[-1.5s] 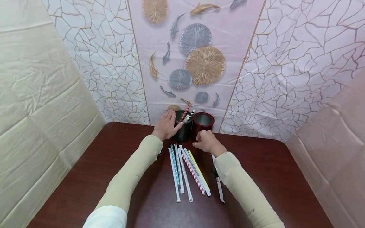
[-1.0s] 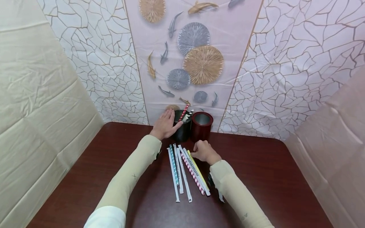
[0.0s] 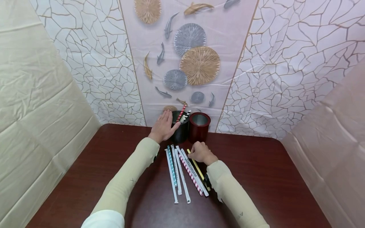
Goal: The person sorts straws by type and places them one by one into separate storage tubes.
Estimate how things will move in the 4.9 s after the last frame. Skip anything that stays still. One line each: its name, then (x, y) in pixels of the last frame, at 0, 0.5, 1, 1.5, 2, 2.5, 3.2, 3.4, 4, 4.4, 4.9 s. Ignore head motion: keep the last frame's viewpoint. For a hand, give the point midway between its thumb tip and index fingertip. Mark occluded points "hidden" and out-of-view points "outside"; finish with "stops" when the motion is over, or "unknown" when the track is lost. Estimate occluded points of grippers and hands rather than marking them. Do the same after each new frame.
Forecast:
yellow straw: (198, 169) (200, 166) (202, 161) (202, 152) (202, 142) (195, 122) (181, 101) (181, 104) (174, 119) stops
right hand: (196, 155) (196, 153) (197, 145) (198, 135) (198, 125) (195, 107) (191, 90) (191, 94) (189, 99) (191, 102) (194, 107)

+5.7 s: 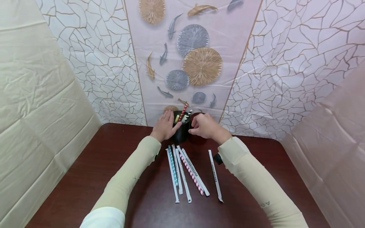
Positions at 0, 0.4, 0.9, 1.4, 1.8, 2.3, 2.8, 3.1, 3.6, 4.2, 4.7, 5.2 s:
pink and white striped straw: (191, 173) (191, 173) (191, 173) (192, 173) (191, 173) (191, 174) (192, 174) (194, 171) (197, 162) (199, 146) (200, 121) (197, 96)
right hand: (194, 129) (191, 140) (187, 151) (187, 160) (188, 161) (189, 161) (190, 161) (191, 157) (193, 148) (197, 130) (200, 106) (200, 83)

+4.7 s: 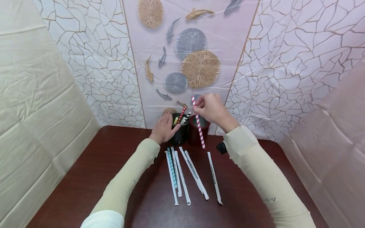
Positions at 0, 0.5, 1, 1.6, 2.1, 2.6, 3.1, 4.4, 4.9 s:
pink and white striped straw: (198, 123) (195, 98) (186, 101) (183, 117) stops
right hand: (199, 108) (198, 85) (194, 89) (188, 102) (190, 105) (188, 119) (181, 134) (175, 158) (174, 155)

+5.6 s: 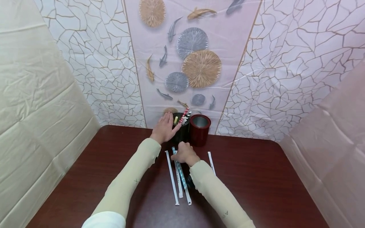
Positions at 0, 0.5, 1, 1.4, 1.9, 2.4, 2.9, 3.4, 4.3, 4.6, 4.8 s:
blue patterned straw: (180, 168) (188, 169) (196, 156) (198, 136) (192, 105) (187, 93) (182, 107) (182, 115) stops
right hand: (178, 156) (187, 158) (194, 145) (197, 124) (194, 95) (193, 86) (188, 96) (200, 99) (212, 114) (210, 119) (209, 121)

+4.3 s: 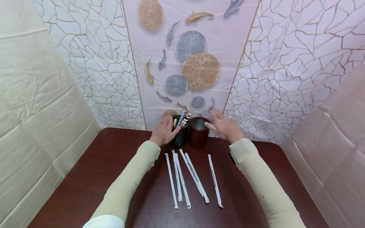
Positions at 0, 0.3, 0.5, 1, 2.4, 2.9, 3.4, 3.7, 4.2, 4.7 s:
white paper-wrapped straw: (172, 181) (172, 181) (172, 181) (172, 181) (172, 181) (171, 180) (169, 180) (169, 180) (168, 173) (165, 157)
right hand: (212, 116) (209, 121) (209, 123) (208, 125) unknown

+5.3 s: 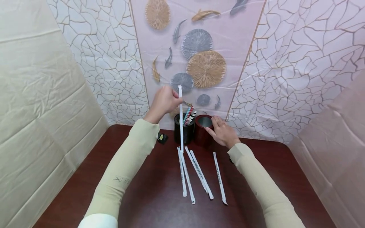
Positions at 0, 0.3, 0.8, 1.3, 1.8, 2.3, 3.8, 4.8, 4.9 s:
white paper-wrapped straw: (181, 118) (192, 102) (200, 103) (201, 107) (198, 121) stops
left hand: (185, 102) (195, 85) (201, 92) (202, 102) (196, 103) (185, 118) (181, 152) stops

